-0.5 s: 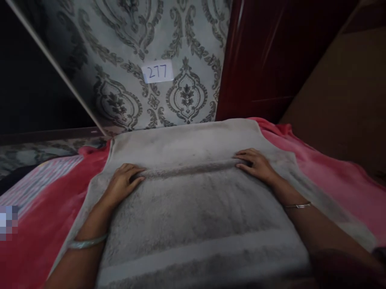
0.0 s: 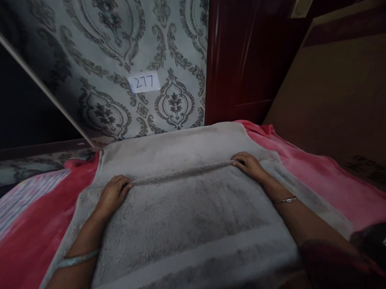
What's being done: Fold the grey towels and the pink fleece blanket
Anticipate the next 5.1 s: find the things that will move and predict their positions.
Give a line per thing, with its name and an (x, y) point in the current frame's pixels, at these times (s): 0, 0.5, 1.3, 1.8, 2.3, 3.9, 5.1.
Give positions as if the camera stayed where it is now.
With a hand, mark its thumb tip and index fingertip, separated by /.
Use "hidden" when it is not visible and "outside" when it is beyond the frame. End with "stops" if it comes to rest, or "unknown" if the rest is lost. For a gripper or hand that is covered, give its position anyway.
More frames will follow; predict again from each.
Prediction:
grey towel: (193, 205) (194, 206) (200, 209) (201, 189) (197, 190) (197, 197) (194, 210)
left hand: (132, 184)/(130, 187) (132, 185)/(132, 188) (124, 193)/(127, 191) (102, 166)/(104, 169) (106, 160)/(106, 160) (138, 162)/(137, 164) (108, 188)/(113, 187)
right hand: (232, 162)/(231, 163) (234, 162)/(236, 163) (236, 167)/(241, 167) unknown

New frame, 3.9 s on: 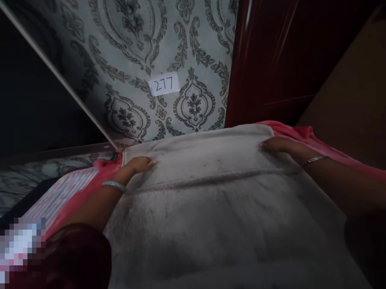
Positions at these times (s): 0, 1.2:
grey towel: (217, 205) (215, 220)
left hand: (156, 163)/(155, 165) (131, 190)/(134, 189)
right hand: (254, 139)/(258, 144) (278, 169)/(271, 167)

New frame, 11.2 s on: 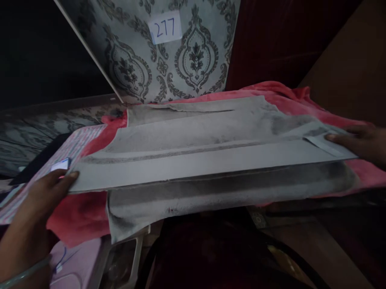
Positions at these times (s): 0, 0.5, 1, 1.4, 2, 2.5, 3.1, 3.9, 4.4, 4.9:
grey towel: (208, 157) (211, 156) (209, 154) (212, 153) (212, 153) (212, 153) (212, 153) (211, 149) (210, 150) (213, 156)
left hand: (80, 174)/(80, 179) (98, 184)/(101, 188) (98, 183)/(96, 189) (183, 167)/(185, 164) (159, 172)/(163, 158) (160, 167)/(162, 156) (178, 153)/(182, 144) (128, 133)/(129, 130) (126, 131)/(129, 132) (152, 122)/(152, 119)

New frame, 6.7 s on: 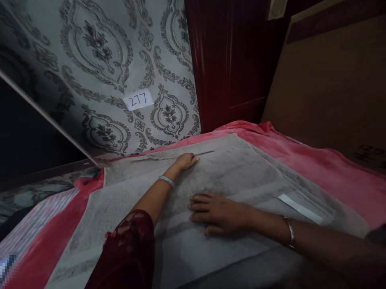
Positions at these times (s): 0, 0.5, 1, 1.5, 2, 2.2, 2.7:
grey towel: (196, 205) (198, 199) (199, 193) (202, 187) (201, 195) (201, 203) (197, 211)
left hand: (198, 159)/(195, 160) (201, 157)/(200, 158) (218, 151)/(212, 152) (227, 148)/(224, 150) (213, 154)/(209, 154) (189, 160)/(186, 162) (142, 175)/(140, 180)
right hand: (202, 240)/(189, 224) (209, 235)/(192, 215) (220, 221)/(203, 203) (222, 220)/(206, 201) (220, 214)/(208, 196) (221, 214)/(209, 197) (225, 151)/(224, 149)

